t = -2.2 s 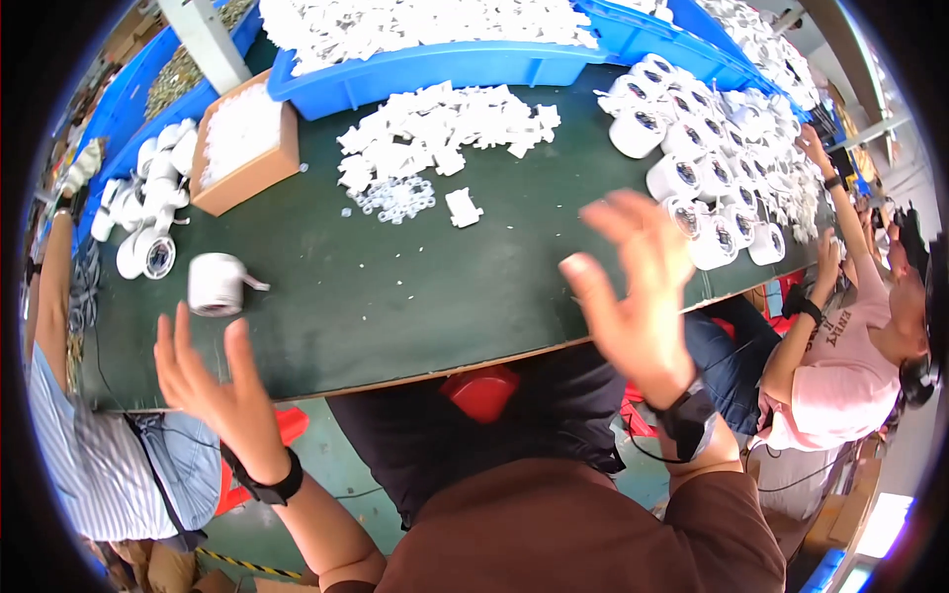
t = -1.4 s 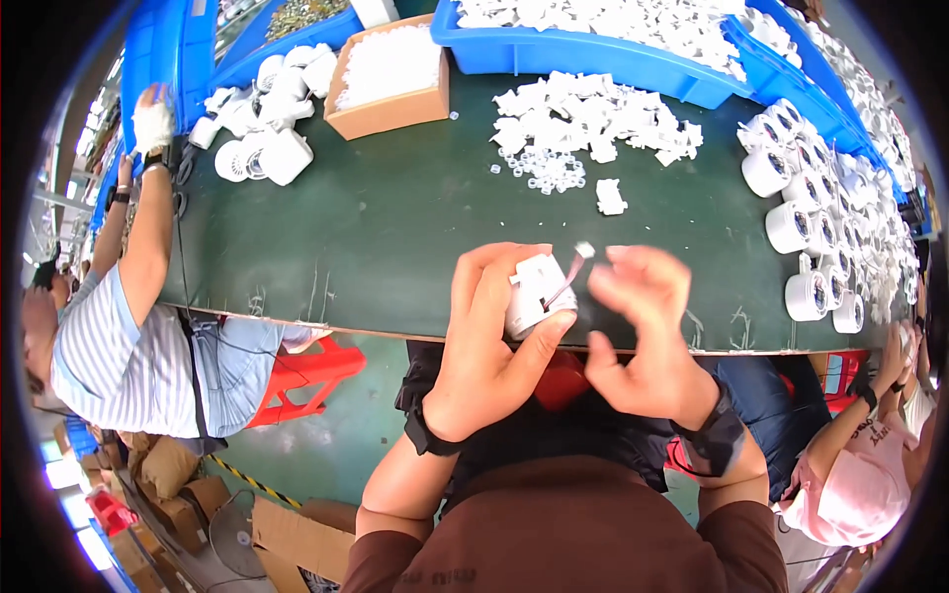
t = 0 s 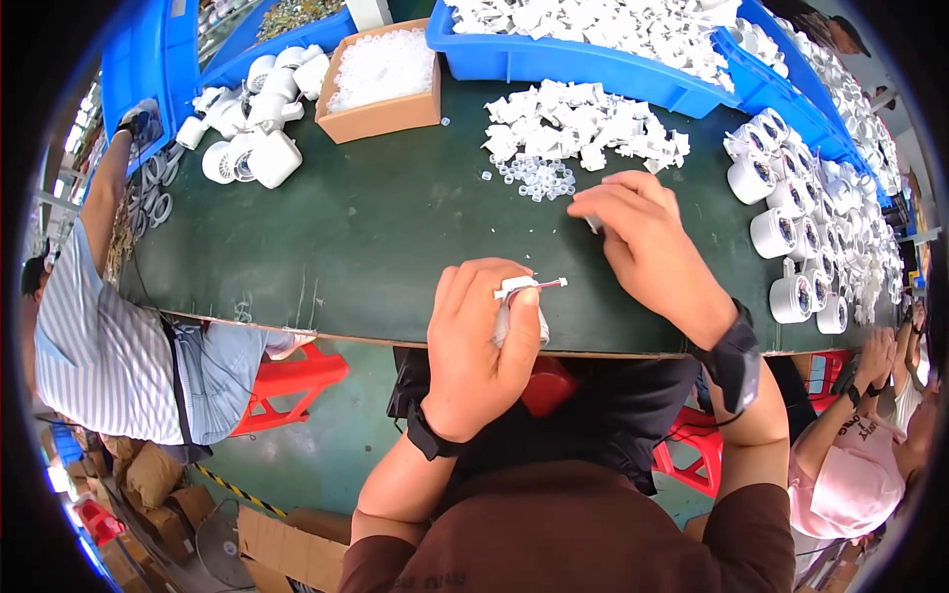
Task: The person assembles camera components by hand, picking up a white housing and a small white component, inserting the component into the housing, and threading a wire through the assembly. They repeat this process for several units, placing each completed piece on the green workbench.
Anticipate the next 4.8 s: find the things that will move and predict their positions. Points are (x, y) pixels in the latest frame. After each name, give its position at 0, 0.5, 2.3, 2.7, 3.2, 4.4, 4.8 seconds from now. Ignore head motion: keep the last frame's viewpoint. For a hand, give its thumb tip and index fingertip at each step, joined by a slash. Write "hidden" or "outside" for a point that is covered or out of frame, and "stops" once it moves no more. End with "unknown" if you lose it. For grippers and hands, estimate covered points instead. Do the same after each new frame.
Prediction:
white camera housing: (519, 311) (499, 303) (505, 302) (496, 320) (524, 310) (525, 315) (479, 319)
small white plastic cover: (595, 222) (586, 258) (503, 286) (505, 295) (540, 288) (542, 288) (503, 300)
left hand: (527, 293)/(526, 286) (500, 281)/(505, 273) (506, 303)/(506, 271) (509, 311)/(504, 283) (536, 303)/(533, 279) (535, 303)/(530, 279) (494, 308)/(493, 288)
right hand: (606, 224)/(591, 202) (602, 261)/(581, 230) (516, 321)/(516, 262) (542, 290)/(534, 285) (535, 197)/(532, 189) (558, 281)/(542, 272) (548, 311)/(537, 295)

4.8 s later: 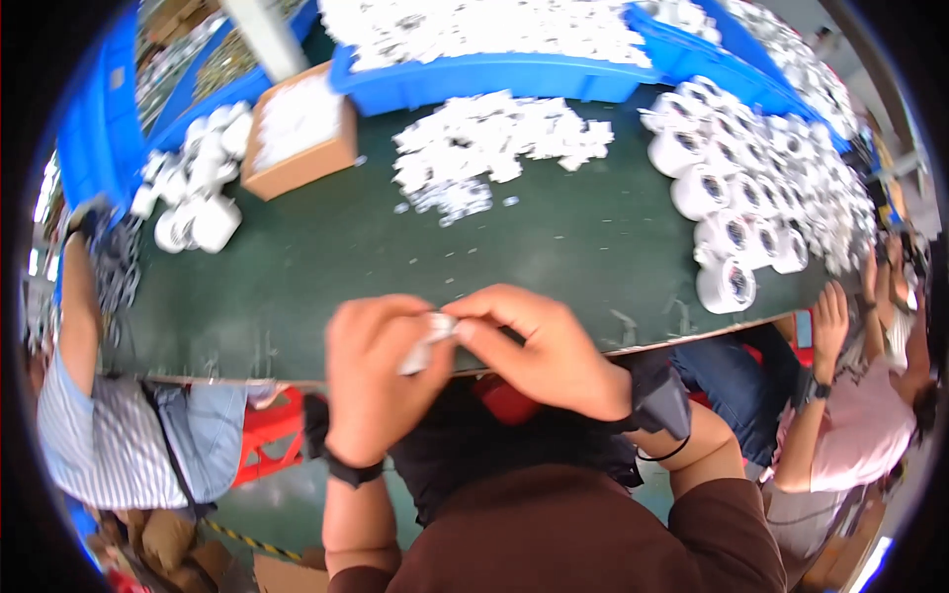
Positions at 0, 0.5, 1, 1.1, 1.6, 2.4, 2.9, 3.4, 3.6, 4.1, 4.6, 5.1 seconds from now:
white camera housing: (424, 344) (200, 274) stops
white camera housing: (727, 285) (711, 282) (451, 324) (449, 326) (451, 331) (455, 342) (459, 371) (438, 348) (425, 346) (433, 329) (445, 337) (433, 350)
small white plastic cover: (440, 323) (325, 288) (215, 251) stops
small white plastic cover: hidden hidden hidden hidden hidden (508, 158) (475, 280) (489, 313) (461, 327) (450, 323) (448, 325) (440, 325)
left hand: (427, 335)/(419, 318) (397, 333)/(380, 295) (469, 323)/(443, 276) (472, 328)/(447, 277) (447, 324)/(448, 301) (464, 323)/(458, 313) (437, 324)/(467, 323) (433, 325)/(443, 314) (432, 325)/(433, 307) (435, 339)/(433, 295) (446, 342)/(445, 308) (442, 339)/(431, 315)
right hand: (475, 330)/(462, 317) (698, 299)/(733, 260) (501, 359)/(486, 302) (502, 338)/(482, 288) (480, 313)/(475, 301) (501, 169)/(509, 144) (490, 285)/(480, 243) (498, 335)/(474, 282) (471, 347)/(450, 299) (455, 352)/(450, 309) (464, 353)/(459, 315) (468, 332)/(458, 316)

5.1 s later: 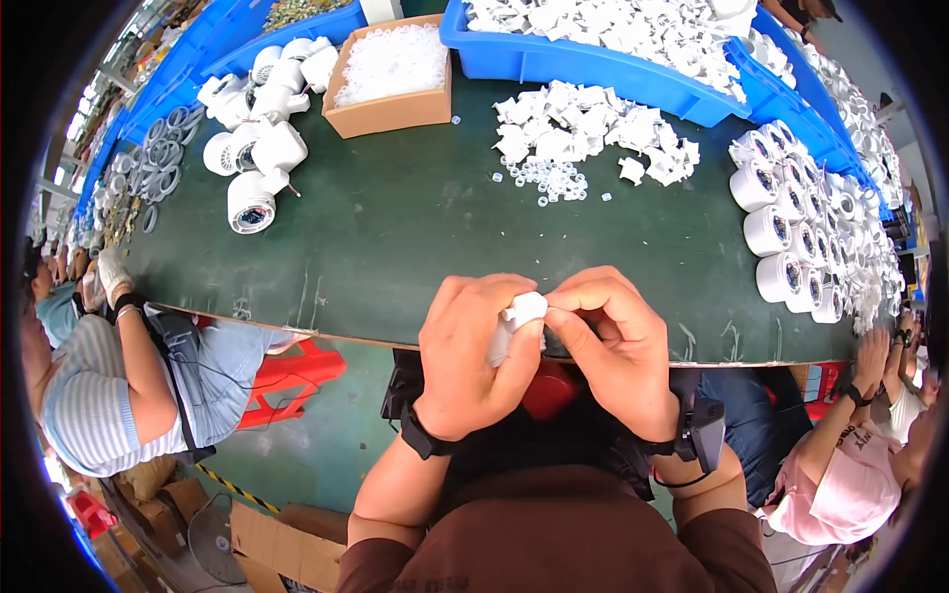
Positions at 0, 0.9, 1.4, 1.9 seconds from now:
white camera housing: (513, 331) (540, 326) (537, 323) (416, 259)
small white plastic cover: (526, 307) (552, 308) (557, 298) (446, 247)
left hand: (524, 321)/(520, 295) (549, 316)/(548, 293) (548, 312)/(548, 291) (423, 274)/(396, 228)
right hand: (552, 319)/(548, 301) (574, 305)/(557, 290) (571, 292)/(563, 284) (629, 298)/(633, 278)

